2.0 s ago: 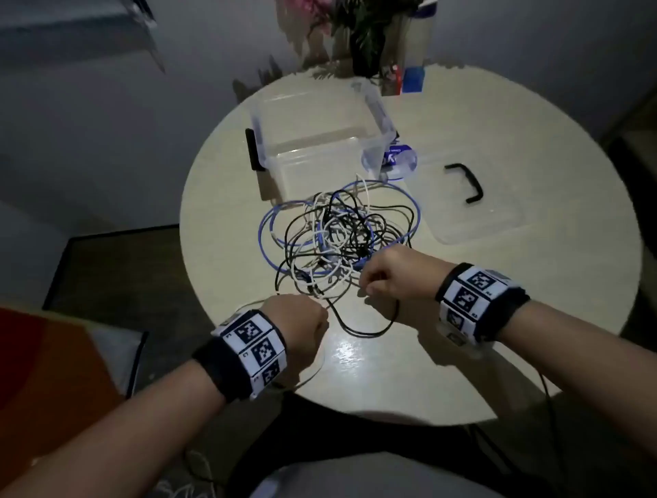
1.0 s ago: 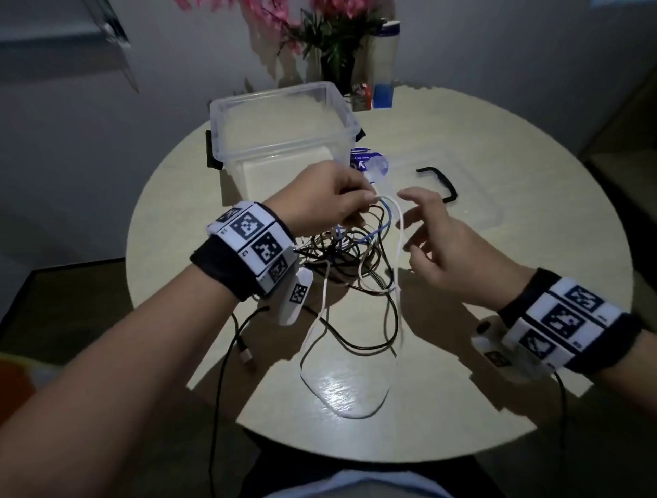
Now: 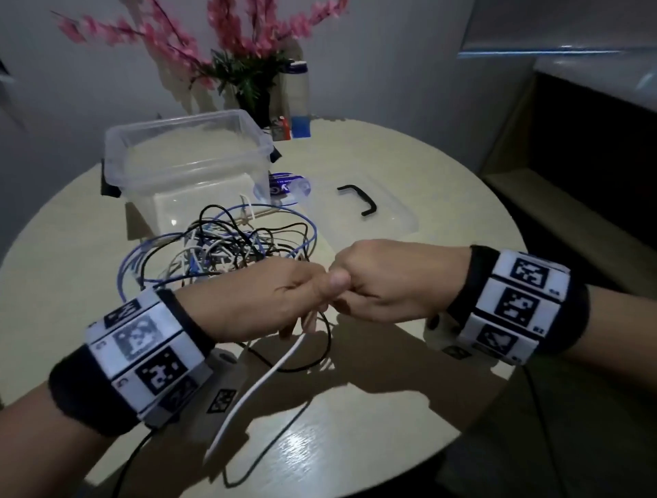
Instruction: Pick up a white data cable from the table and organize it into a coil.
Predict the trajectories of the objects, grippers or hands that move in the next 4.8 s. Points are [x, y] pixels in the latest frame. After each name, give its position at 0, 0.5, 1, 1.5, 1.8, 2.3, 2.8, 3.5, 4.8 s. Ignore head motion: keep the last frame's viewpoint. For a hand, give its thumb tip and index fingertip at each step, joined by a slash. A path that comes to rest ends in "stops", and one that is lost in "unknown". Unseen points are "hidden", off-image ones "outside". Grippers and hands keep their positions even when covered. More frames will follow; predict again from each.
white data cable: [285, 357] [342, 318] [320, 256] [324, 288] [345, 269] [336, 295] [326, 283] [330, 250] [328, 214]
left hand: [352, 279]/[325, 313] [359, 279]/[340, 287] [223, 220]/[216, 223] [299, 261]/[349, 230] [340, 309]/[364, 310] [329, 331]/[314, 345] [301, 322]/[292, 338] [251, 201]/[273, 190] [292, 231]/[316, 189]
right hand: [322, 288]/[328, 306] [347, 294]/[353, 293] [382, 283]/[379, 289] [383, 302]/[364, 323] [357, 296]/[323, 267] [334, 257]/[328, 263] [339, 255]/[329, 259] [336, 275]/[321, 257] [326, 271]/[310, 210]

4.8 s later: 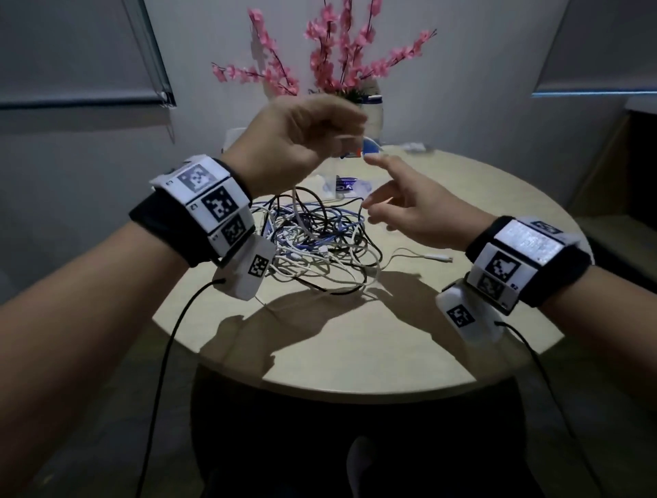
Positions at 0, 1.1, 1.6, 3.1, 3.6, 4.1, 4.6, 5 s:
white data cable: [374, 147] [374, 228] [354, 185] [397, 205] [350, 177] [396, 209] [356, 196] [370, 188]
left hand: [344, 145]/[364, 113] [340, 255]/[368, 245] [315, 149]/[320, 158] [344, 267]/[347, 284] [311, 154]/[317, 167] [337, 264]/[339, 276] [328, 168]/[338, 171] [365, 184]/[361, 217]
right hand: [369, 206]/[362, 157] [398, 163]/[382, 169] [374, 209]/[368, 239] [394, 153]/[379, 164] [367, 186]/[385, 225] [401, 152]/[381, 162] [361, 179]/[369, 218] [396, 150]/[379, 179]

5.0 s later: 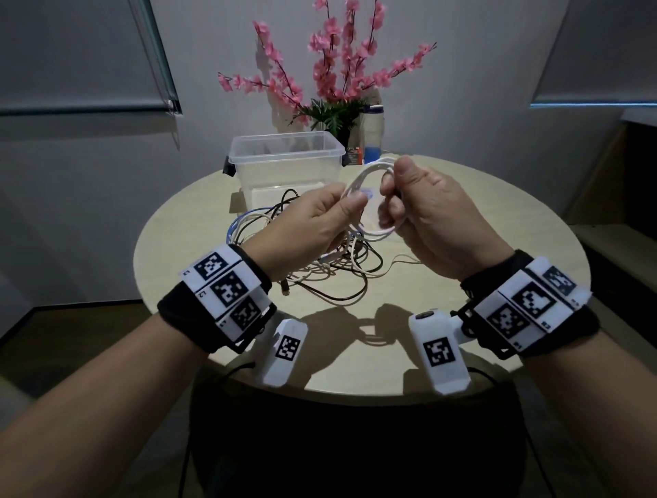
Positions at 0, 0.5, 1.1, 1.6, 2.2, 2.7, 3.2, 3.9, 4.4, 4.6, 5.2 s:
white data cable: [372, 197] [364, 196] [355, 206] [354, 211] [361, 202] [352, 175] [351, 192] [356, 181] [369, 179] [359, 176] [354, 175]
left hand: [367, 193]/[362, 224] [333, 184]/[339, 198] [319, 213]/[315, 212] [344, 187]/[363, 200] [359, 182]/[364, 204] [342, 170]/[343, 173] [336, 166]/[334, 192] [343, 178]/[337, 192] [329, 172]/[334, 176] [315, 160]/[320, 163] [334, 179]/[337, 179]
right hand: [397, 161]/[380, 188] [380, 185]/[371, 200] [371, 192]/[362, 207] [365, 200]/[356, 213] [373, 188]/[365, 194] [370, 166]/[358, 153] [364, 179]/[357, 191] [378, 161]/[372, 181] [386, 170]/[371, 170] [375, 170]/[366, 172] [367, 169]/[360, 171]

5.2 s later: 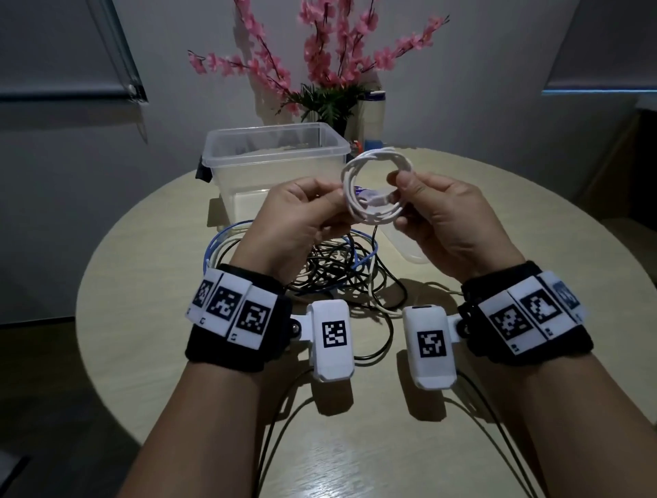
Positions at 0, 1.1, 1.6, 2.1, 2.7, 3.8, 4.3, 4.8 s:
left hand: [349, 192]/[353, 192] [373, 218]/[373, 207] [351, 217]/[338, 212] [353, 221]/[349, 229] [334, 179]/[335, 183] [343, 179]/[355, 190] [360, 202]/[356, 196] [370, 199]/[350, 195]
right hand: [394, 177]/[384, 180] [402, 175]/[390, 180] [390, 188]/[382, 190] [398, 179]/[391, 183] [386, 200]/[387, 192] [371, 213]/[372, 211] [370, 213]/[382, 215] [367, 213]/[375, 218]

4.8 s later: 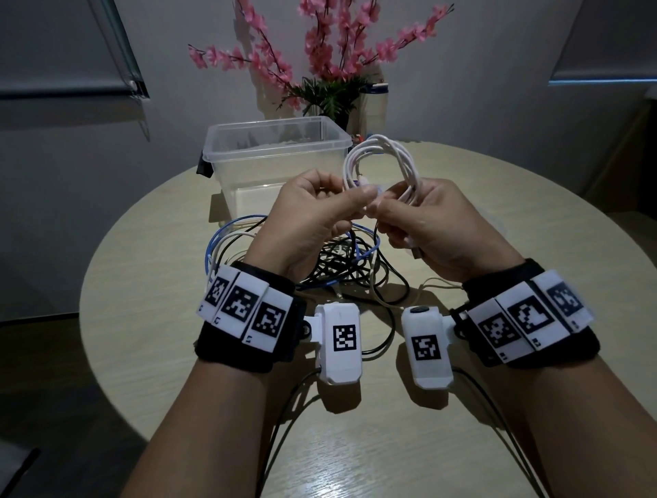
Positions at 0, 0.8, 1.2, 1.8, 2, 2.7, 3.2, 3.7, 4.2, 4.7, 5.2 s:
white data cable: [380, 171] [363, 192] [380, 182] [374, 184] [374, 184] [375, 188] [386, 182] [372, 194] [381, 212] [377, 209] [377, 199]
left hand: [371, 192]/[351, 188] [357, 184]/[361, 170] [359, 184]/[367, 196] [355, 192]/[356, 189] [358, 189]/[357, 188] [362, 210]/[370, 193] [352, 154]/[370, 195] [338, 148]/[339, 201] [359, 176]/[376, 225] [353, 177]/[355, 212] [350, 159]/[377, 208]
right hand: [369, 206]/[377, 212] [357, 229]/[361, 231] [385, 206]/[385, 208] [383, 207]/[379, 201] [383, 207]/[379, 202] [378, 205]/[378, 195] [390, 189]/[393, 184] [381, 193]/[374, 195] [427, 178]/[425, 179] [395, 188]/[398, 188] [386, 197]/[410, 178]

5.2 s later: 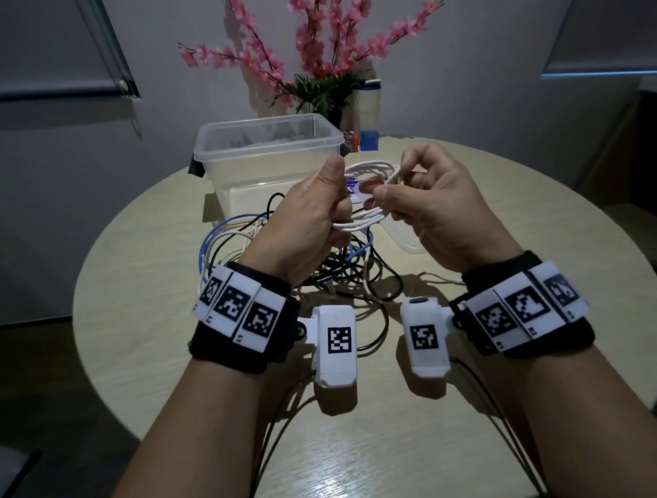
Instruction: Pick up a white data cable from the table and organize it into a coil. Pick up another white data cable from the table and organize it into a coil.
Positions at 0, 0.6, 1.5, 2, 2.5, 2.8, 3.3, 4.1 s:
white data cable: [366, 195] [347, 195] [357, 223] [392, 355] [452, 445] [451, 451] stops
white data cable: hidden hidden hidden hidden hidden hidden [333, 150] [365, 265]
left hand: [339, 156]/[366, 204] [316, 146]/[325, 185] [337, 196]/[349, 192] [331, 271]/[339, 277] [313, 304]/[305, 286] [306, 305]/[293, 292] [316, 158]/[320, 165] [343, 247]/[349, 262]
right hand: [376, 194]/[400, 174] [375, 187]/[355, 209] [375, 216]/[376, 209] [397, 292]/[390, 279] [426, 339]/[417, 327] [425, 339]/[414, 326] [397, 310]/[391, 282] [372, 266]/[350, 211]

